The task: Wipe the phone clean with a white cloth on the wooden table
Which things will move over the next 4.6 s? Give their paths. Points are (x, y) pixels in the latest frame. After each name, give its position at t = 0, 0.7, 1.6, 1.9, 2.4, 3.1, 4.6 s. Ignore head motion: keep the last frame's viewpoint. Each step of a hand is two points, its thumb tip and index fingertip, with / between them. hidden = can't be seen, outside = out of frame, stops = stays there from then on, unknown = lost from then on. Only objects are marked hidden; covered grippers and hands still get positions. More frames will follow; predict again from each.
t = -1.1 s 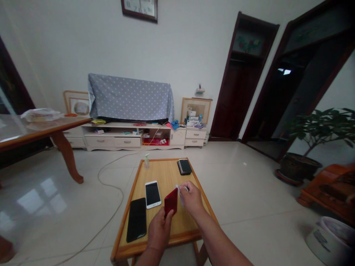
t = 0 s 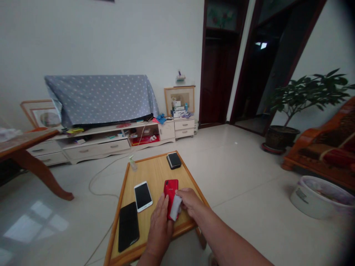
red smartphone with dark screen: (171, 197) (165, 205) (168, 194) (163, 205) (161, 206) (163, 206) (163, 204)
small white cloth: (175, 207) (175, 192) (156, 213) (174, 189) (168, 193) (173, 189) (170, 196)
left hand: (167, 220)/(167, 198) (167, 210)/(167, 200) (163, 212)/(167, 211) (164, 210)/(165, 202) (164, 210)/(165, 203) (165, 209)/(165, 202) (160, 210)/(156, 204)
right hand: (174, 191)/(177, 196) (176, 185)/(175, 184) (157, 210)/(155, 211) (172, 185)/(171, 187) (168, 190)/(166, 192) (171, 185)/(170, 188) (171, 203)/(166, 202)

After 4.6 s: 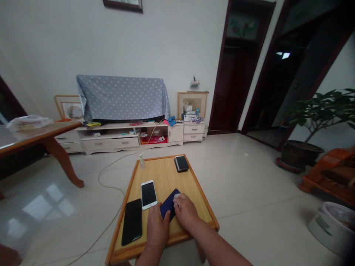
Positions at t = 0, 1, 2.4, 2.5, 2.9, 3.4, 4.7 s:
red smartphone with dark screen: (169, 205) (171, 206) (168, 213) (167, 214) stops
small white cloth: (176, 198) (179, 197) (175, 203) (170, 209) (168, 207) (170, 203) (171, 199)
left hand: (166, 211)/(162, 204) (169, 215)/(165, 208) (170, 227)/(160, 213) (167, 227)/(160, 215) (165, 231)/(158, 221) (165, 230)/(159, 220) (165, 229)/(160, 218)
right hand: (177, 205)/(173, 203) (178, 206)/(173, 208) (174, 216)/(171, 207) (172, 225)/(168, 214) (176, 226)/(166, 214) (168, 218)/(167, 211) (170, 210)/(168, 203)

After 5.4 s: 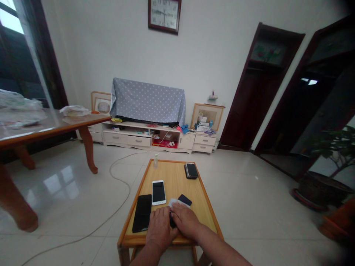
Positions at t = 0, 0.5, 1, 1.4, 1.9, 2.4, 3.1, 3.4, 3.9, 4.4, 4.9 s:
red smartphone with dark screen: (182, 203) (177, 211) (178, 213) (178, 210) (176, 208) (180, 207) (178, 211) (181, 206) (175, 213) (176, 211) (178, 210)
small white cloth: (175, 202) (179, 204) (184, 203) (183, 211) (179, 216) (176, 211) (185, 203) (175, 213) (177, 203) (182, 197) (185, 201)
right hand: (173, 215)/(169, 208) (183, 208)/(179, 207) (188, 202)/(186, 197) (187, 204)/(185, 200) (180, 209)/(179, 208) (179, 219)/(176, 221) (182, 214)/(181, 206) (175, 223)/(170, 215) (176, 213)/(172, 206) (180, 204)/(179, 198) (185, 210)/(183, 204)

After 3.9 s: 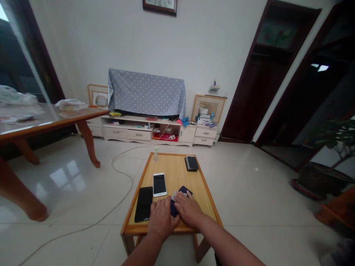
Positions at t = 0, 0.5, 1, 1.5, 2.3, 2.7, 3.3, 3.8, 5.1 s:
red smartphone with dark screen: (175, 205) (177, 203) (178, 202) (182, 200) (184, 197) (184, 196) (183, 196) (178, 202) (185, 195)
small white cloth: (177, 195) (182, 189) (186, 193) (189, 194) (180, 205) (181, 203) (180, 193) (182, 188) (181, 200)
right hand: (176, 205)/(172, 198) (181, 196)/(179, 190) (185, 201)/(184, 196) (188, 201)/(186, 195) (180, 214)/(176, 211) (176, 216)/(171, 211) (178, 200)/(174, 195) (178, 194)/(178, 189) (179, 209)/(175, 207)

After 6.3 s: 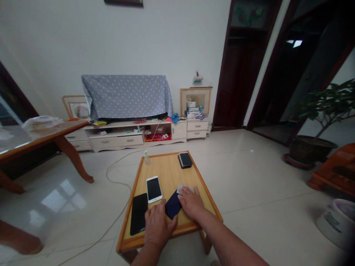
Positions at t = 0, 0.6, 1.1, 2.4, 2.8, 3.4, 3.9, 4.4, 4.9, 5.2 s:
small white cloth: (180, 189) (178, 201) (175, 208) (178, 196) (180, 190) (175, 188) (173, 193) (176, 198) (177, 205) (184, 194)
right hand: (179, 196)/(178, 191) (177, 210)/(174, 207) (176, 214)/(172, 215) (177, 203)/(175, 202) (178, 197)/(176, 193) (172, 197)/(171, 191) (170, 204)/(169, 197) (174, 210)/(172, 202) (178, 216)/(174, 211) (186, 203)/(183, 197)

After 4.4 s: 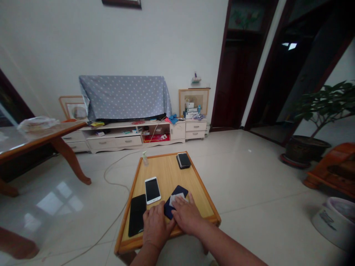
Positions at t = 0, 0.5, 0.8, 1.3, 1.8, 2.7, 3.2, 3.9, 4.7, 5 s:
small white cloth: (175, 199) (176, 205) (183, 195) (184, 194) (181, 195) (178, 187) (175, 196) (174, 207) (173, 202) (181, 190)
right hand: (173, 210)/(171, 202) (177, 217)/(173, 212) (185, 203)/(182, 198) (185, 202)/(183, 197) (178, 205)/(177, 199) (176, 194)/(176, 189) (173, 206)/(170, 203) (174, 213)/(173, 217) (172, 211)/(170, 207) (179, 197)/(178, 193)

